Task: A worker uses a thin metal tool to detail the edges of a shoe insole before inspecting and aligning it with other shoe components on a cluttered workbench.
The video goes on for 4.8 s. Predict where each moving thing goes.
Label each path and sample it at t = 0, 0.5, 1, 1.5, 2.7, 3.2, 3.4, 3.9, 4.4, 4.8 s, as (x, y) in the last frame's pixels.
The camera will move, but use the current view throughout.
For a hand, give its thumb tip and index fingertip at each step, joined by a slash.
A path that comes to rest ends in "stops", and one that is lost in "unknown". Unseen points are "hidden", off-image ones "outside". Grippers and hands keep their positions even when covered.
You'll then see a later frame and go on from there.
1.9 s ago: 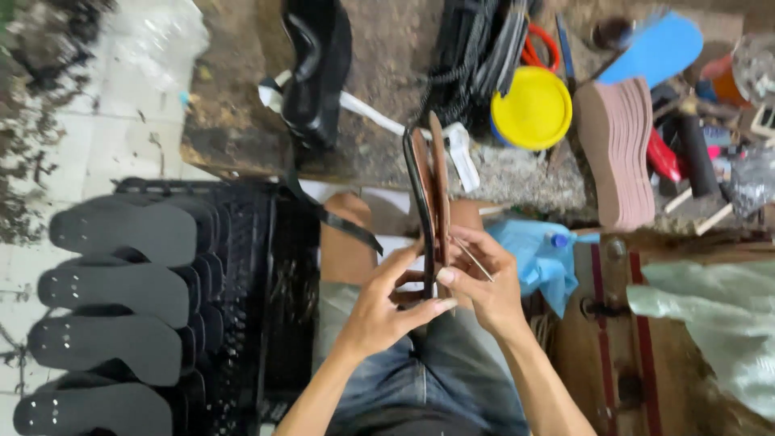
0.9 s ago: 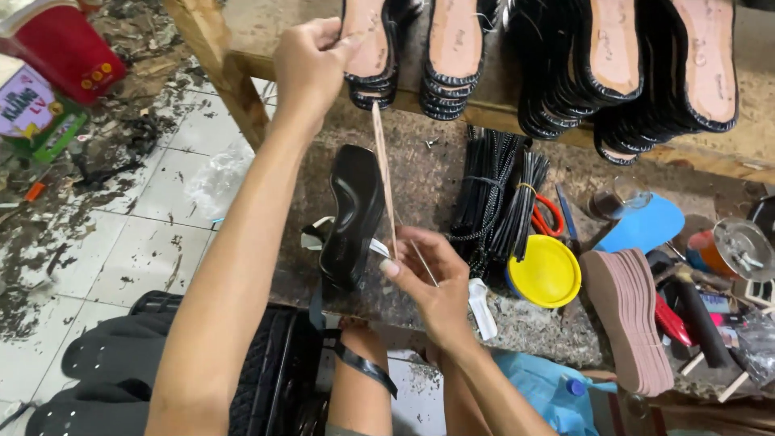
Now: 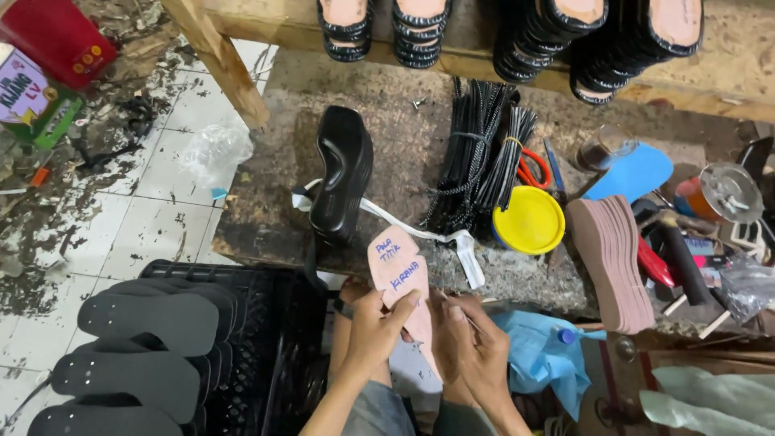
pink insole template with blue writing: (408, 291) (436, 292) (444, 298) (440, 386) (444, 389) (446, 399) (445, 404) (448, 420) (448, 423) (468, 379)
thin metal marking tool: (466, 317) (463, 341) (464, 358) (472, 388) (493, 371) (474, 392) (504, 413) (540, 401) (537, 413) (512, 431)
black insole with tan underside: (339, 167) (339, 159) (407, 283) (412, 355) (431, 385) (436, 393) (435, 368) (442, 405) (441, 411) (465, 395)
left hand: (417, 296)/(416, 298) (363, 205)/(340, 187) (424, 369)/(414, 319) (427, 380)/(403, 341) (418, 381)/(401, 356) (417, 390)/(399, 361) (422, 399)/(408, 372) (421, 424)/(410, 405) (423, 427)/(413, 412) (429, 376)/(403, 349)
right hand: (455, 312)/(442, 303) (439, 339)/(451, 305) (448, 363)/(452, 328) (458, 429)/(467, 390) (477, 407)/(489, 378) (494, 412)/(490, 404) (483, 391)/(467, 382) (487, 405)/(497, 410) (483, 411)/(491, 417) (479, 418)/(480, 415)

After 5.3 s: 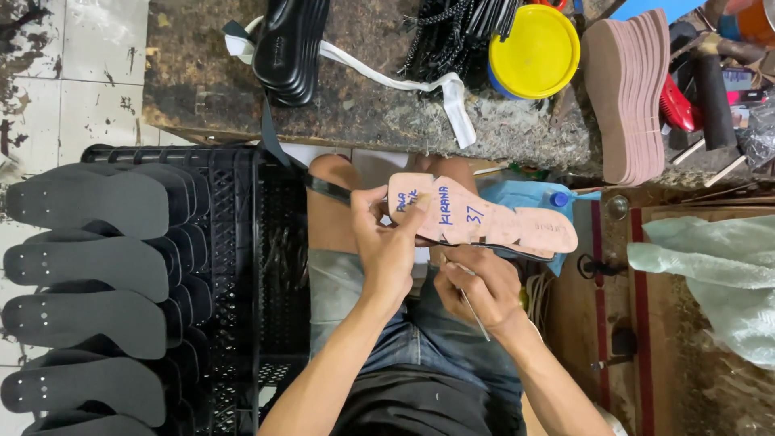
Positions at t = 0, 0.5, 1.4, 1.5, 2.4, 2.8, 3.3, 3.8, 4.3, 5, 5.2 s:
pink insole template with blue writing: (475, 219) (470, 221) (414, 233) (402, 233) (391, 289) (384, 267) (418, 206) (418, 207) (418, 231) (423, 220) (444, 218)
thin metal marking tool: (467, 302) (460, 290) (498, 272) (492, 277) (529, 282) (540, 289) (483, 297) (482, 295) (496, 256) (507, 286) (481, 292)
black insole with tan underside: (475, 246) (468, 246) hidden hidden (394, 270) (385, 241) (414, 236) (408, 234) (416, 241) (426, 249) (443, 246)
left hand: (421, 196)/(388, 189) (416, 197)/(385, 189) (437, 256)/(402, 206) (438, 258)/(415, 225) (431, 299)/(421, 277) (414, 287)/(361, 223) (448, 212)/(413, 203) (452, 205)/(420, 193) (446, 241)/(418, 225) (427, 223)/(400, 208) (444, 213)/(416, 201)
right hand: (451, 255)/(445, 270) (442, 255)/(439, 269) (453, 278)/(478, 232) (447, 277)/(471, 235) (473, 276)/(483, 275) (490, 280)/(503, 281) (467, 258)/(460, 269) (467, 251)/(461, 265) (472, 244)/(471, 232) (463, 258)/(464, 252) (459, 259)/(460, 273)

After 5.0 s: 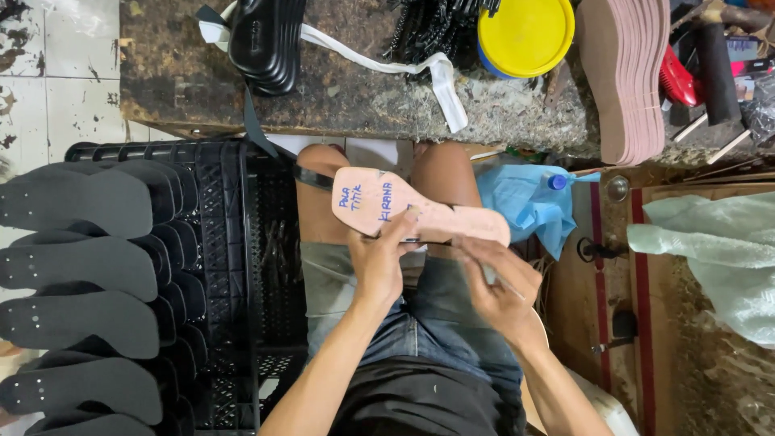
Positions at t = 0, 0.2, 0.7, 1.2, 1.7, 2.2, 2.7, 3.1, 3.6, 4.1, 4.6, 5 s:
pink insole template with blue writing: (414, 212) (435, 209) (446, 209) (445, 207) (448, 209) (445, 209) (416, 209) (440, 175) (422, 89) outside outside (320, 55)
thin metal marking tool: (499, 279) (473, 285) (477, 283) (476, 283) (464, 284) (459, 283) (485, 254) (473, 230) hidden hidden hidden (371, 123)
black insole with tan underside: (418, 241) (436, 238) (442, 233) (441, 232) (444, 233) (443, 233) (411, 234) (437, 188) (357, 90) outside outside outside
left hand: (419, 214)/(391, 200) (435, 204)/(407, 192) (449, 205)/(422, 192) (445, 198)/(419, 190) (444, 203)/(424, 194) (444, 205)/(425, 195) (434, 208)/(412, 198) (474, 292)/(433, 215) (362, 209)/(339, 160) outside outside (343, 64)/(328, 95)
right hand: (453, 250)/(454, 244) (449, 251)/(450, 267) (462, 249)/(460, 267) (460, 249)/(456, 267) (449, 251)/(444, 266) (442, 252)/(440, 267) (465, 245)/(462, 218) (440, 251)/(452, 200) (414, 188)/(425, 137) (269, 16)/outside (274, 4)/outside (340, 143)/(361, 86)

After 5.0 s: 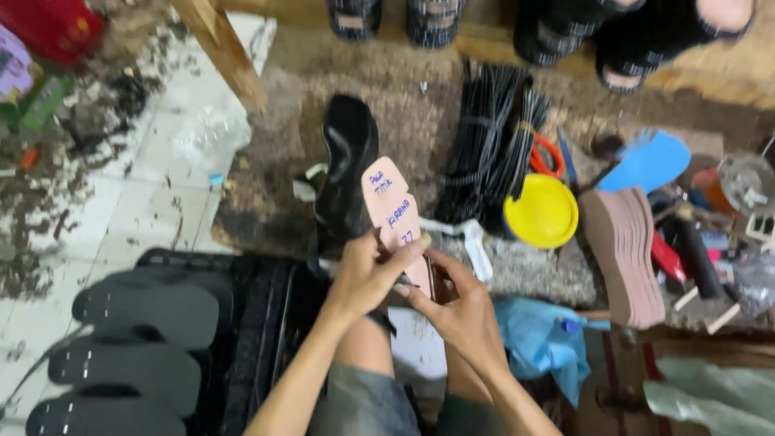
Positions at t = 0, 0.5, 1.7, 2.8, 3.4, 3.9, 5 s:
pink insole template with blue writing: (401, 230) (419, 358) (464, 331) (452, 392) (451, 393) (452, 400) outside
thin metal marking tool: (430, 279) (483, 381) (480, 379) (487, 402) (486, 404) (503, 421) outside
black insole with tan underside: (344, 160) (344, 160) (423, 318) (426, 361) (430, 369) (448, 435) (465, 428)
left hand: (423, 245)/(405, 260) (429, 365)/(429, 362) (452, 416)/(431, 338) (444, 392)/(417, 346) (439, 392)/(422, 355) (434, 389)/(416, 356) outside/(430, 429)
right hand: (404, 291)/(423, 249) (474, 378)/(470, 366) (468, 397)/(474, 359) outside/(480, 399) (460, 434)/(479, 401) outside/(507, 392) outside

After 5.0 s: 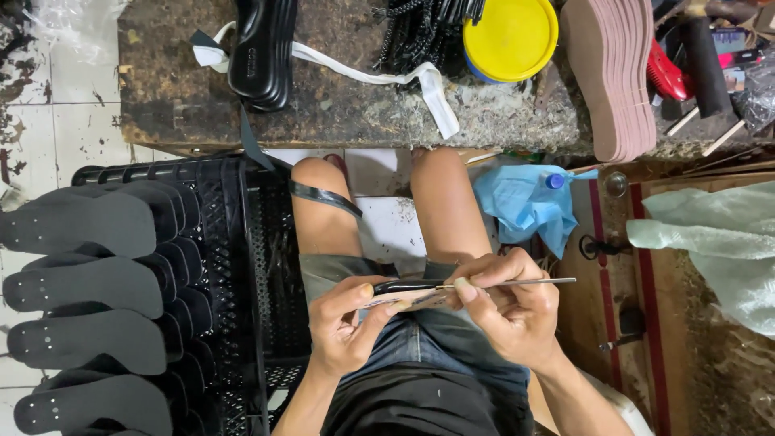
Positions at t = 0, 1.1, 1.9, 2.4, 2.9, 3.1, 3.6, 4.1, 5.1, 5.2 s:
pink insole template with blue writing: (412, 300) (453, 232) (469, 218) (465, 215) (419, 229) (417, 229) (399, 232) (374, 255) (378, 247) (383, 226)
thin metal marking tool: (515, 282) (457, 303) (455, 294) (452, 288) (481, 245) (482, 248) (475, 261) (515, 269) (527, 292) (497, 311)
black insole with tan underside: (408, 286) hidden (479, 245) (480, 242) (427, 258) (428, 258) (399, 241) (367, 222) (410, 241) (408, 241)
left hand: (388, 307)/(369, 292) (406, 214)/(369, 194) (415, 192)/(383, 186) (413, 194)/(382, 188) (387, 210)/(358, 195) (382, 211)/(353, 195) (439, 257)/(410, 221) (411, 276)/(390, 241) (424, 273)/(395, 230) (427, 248)/(392, 210)
right hand: (463, 286)/(477, 288) (427, 286)/(444, 296) (446, 256)/(439, 270) (442, 253)/(436, 267) (473, 241)/(464, 225) (463, 266)/(469, 224) (440, 275)/(457, 232) (475, 258)/(466, 253) (476, 273)/(485, 279) (445, 277)/(457, 285)

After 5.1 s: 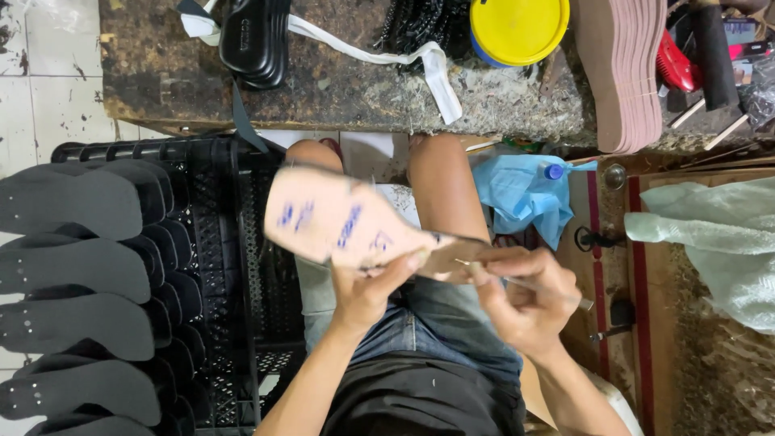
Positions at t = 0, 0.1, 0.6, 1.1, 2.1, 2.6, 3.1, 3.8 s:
pink insole template with blue writing: (378, 236) (384, 214) (408, 198) (400, 198) (402, 218) (421, 192) (432, 193) (430, 191)
thin metal marking tool: (533, 286) (501, 305) (469, 293) (487, 275) (481, 250) (480, 270) (471, 271) (468, 270)
black insole with tan underside: (412, 230) (410, 230) (400, 229) (392, 229) (405, 250) (422, 220) stops
left hand: (425, 264)/(396, 219) (429, 238)/(394, 197) (448, 203)/(418, 190) (440, 200)/(408, 186) (395, 212)/(360, 182) (411, 179)/(377, 166) (430, 182)/(400, 168) (430, 184)/(398, 170)
right hand: (480, 265)/(490, 271) (449, 268)/(461, 277) (459, 249)/(449, 263) (462, 241)/(448, 249) (440, 275)/(457, 213) (443, 238)/(438, 237) (449, 228)/(441, 247) (448, 228)/(440, 244)

